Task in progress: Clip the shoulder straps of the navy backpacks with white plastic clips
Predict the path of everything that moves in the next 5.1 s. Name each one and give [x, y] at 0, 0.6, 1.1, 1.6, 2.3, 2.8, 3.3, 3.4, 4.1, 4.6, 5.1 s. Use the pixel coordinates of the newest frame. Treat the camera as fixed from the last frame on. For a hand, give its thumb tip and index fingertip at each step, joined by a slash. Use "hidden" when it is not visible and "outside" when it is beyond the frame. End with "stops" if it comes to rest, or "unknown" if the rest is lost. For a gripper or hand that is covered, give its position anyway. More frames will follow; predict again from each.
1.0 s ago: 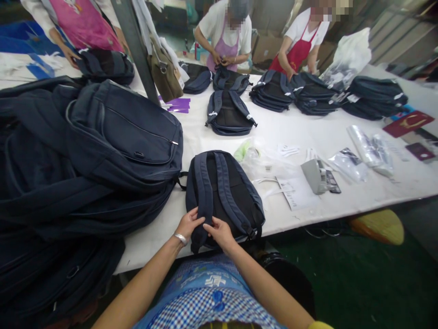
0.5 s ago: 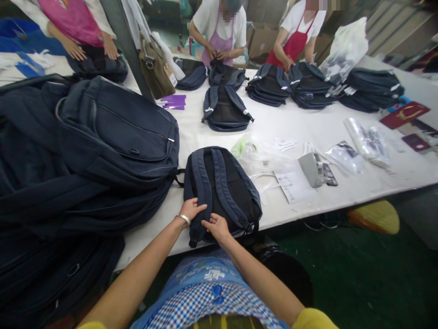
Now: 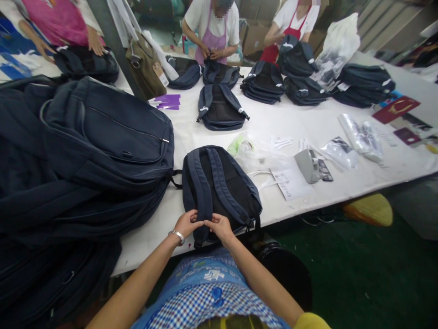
navy backpack: [220, 193] [219, 196] [221, 198] [224, 198] [230, 199] [226, 201] stops
white plastic clip: hidden hidden hidden [280, 175] [206, 221] [205, 229] [205, 230] [206, 231] stops
right hand: [205, 221]/[204, 218] [211, 222]/[210, 218] [271, 182]/[272, 185] [282, 181]/[276, 184] [222, 228]/[223, 232] [224, 230]/[224, 232] [220, 235]/[221, 234] [219, 235]/[218, 231] [220, 235]/[219, 235] [211, 227]/[213, 228] [211, 228]/[214, 228]

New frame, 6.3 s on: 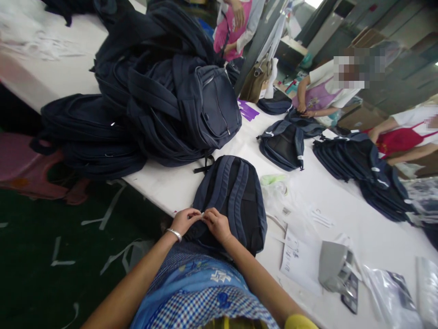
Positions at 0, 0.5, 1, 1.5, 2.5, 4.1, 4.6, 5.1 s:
navy backpack: [229, 205] [229, 205] [230, 203] [232, 206] [230, 208] hidden hidden [238, 201]
white plastic clip: [202, 216] [200, 213] [201, 213] [203, 216] [201, 217] hidden hidden [203, 193]

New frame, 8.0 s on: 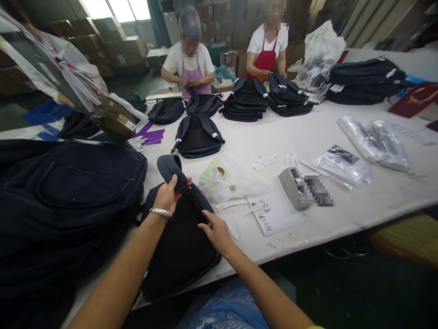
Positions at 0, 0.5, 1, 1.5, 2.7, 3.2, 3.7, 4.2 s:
navy backpack: [180, 239] [175, 240] [173, 240] [170, 241] [173, 235] [177, 232] [178, 228] [178, 226]
left hand: [178, 175]/[184, 177] [173, 178]/[181, 179] [172, 181]/[180, 182] [176, 186]/[185, 187] [209, 251]/[198, 247] [197, 241]/[203, 241] [195, 243]/[195, 242] [203, 234]/[202, 233]
right hand: [202, 224]/[203, 213] [198, 225]/[197, 223] [195, 224]/[196, 210] [198, 219]/[196, 217] [203, 236]/[202, 225] [205, 235]/[200, 224] [211, 223]/[204, 223] [206, 234]/[203, 231]

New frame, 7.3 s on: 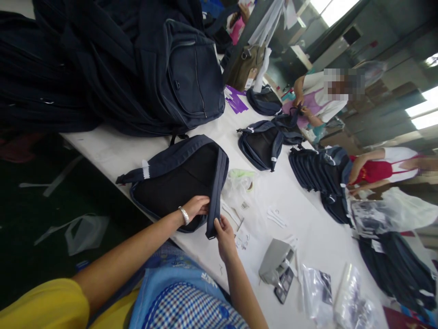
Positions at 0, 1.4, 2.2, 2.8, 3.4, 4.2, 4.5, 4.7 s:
navy backpack: [180, 185] [182, 185] [185, 182] [191, 182] [192, 184] [185, 187] [182, 184] [182, 185]
left hand: [213, 201]/[216, 205] [211, 203]/[209, 202] [208, 201]/[207, 201] [206, 203]/[205, 201] [203, 208]/[201, 204] [199, 217]/[196, 213] [195, 216]/[193, 211] [196, 216]/[194, 212]
right hand: [216, 219]/[214, 213] [217, 217]/[211, 215] [203, 216]/[202, 219] [198, 221]/[206, 207] [195, 219]/[197, 215] [197, 225]/[195, 220] [234, 233]/[233, 228] [237, 236]/[235, 231]

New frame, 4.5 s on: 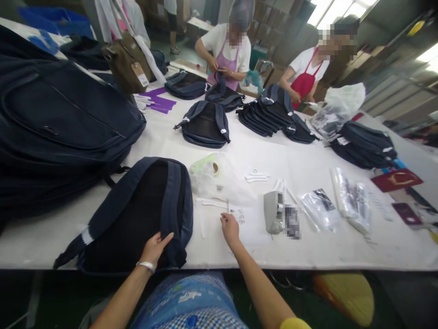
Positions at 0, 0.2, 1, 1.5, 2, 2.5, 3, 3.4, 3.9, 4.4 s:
white plastic clip: [228, 207] [228, 209] [216, 218] [190, 226] [180, 223] [162, 236] [174, 244] [176, 239] [166, 244] [161, 245]
left hand: [173, 234]/[171, 231] [174, 234]/[172, 230] [172, 234]/[171, 230] [172, 233]/[172, 229] [170, 236]/[171, 230] [173, 236]/[173, 230] [173, 238]/[167, 233] [171, 237]/[166, 243] [168, 237]/[160, 236] [166, 242]/[161, 240]
right hand: [221, 219]/[220, 215] [228, 218]/[225, 215] [217, 222]/[216, 222] [195, 231]/[195, 228] [183, 224]/[181, 221] [182, 239]/[177, 241] [178, 244]/[175, 242] [179, 239]/[178, 236] [177, 240]/[167, 239] [166, 242]/[163, 244]

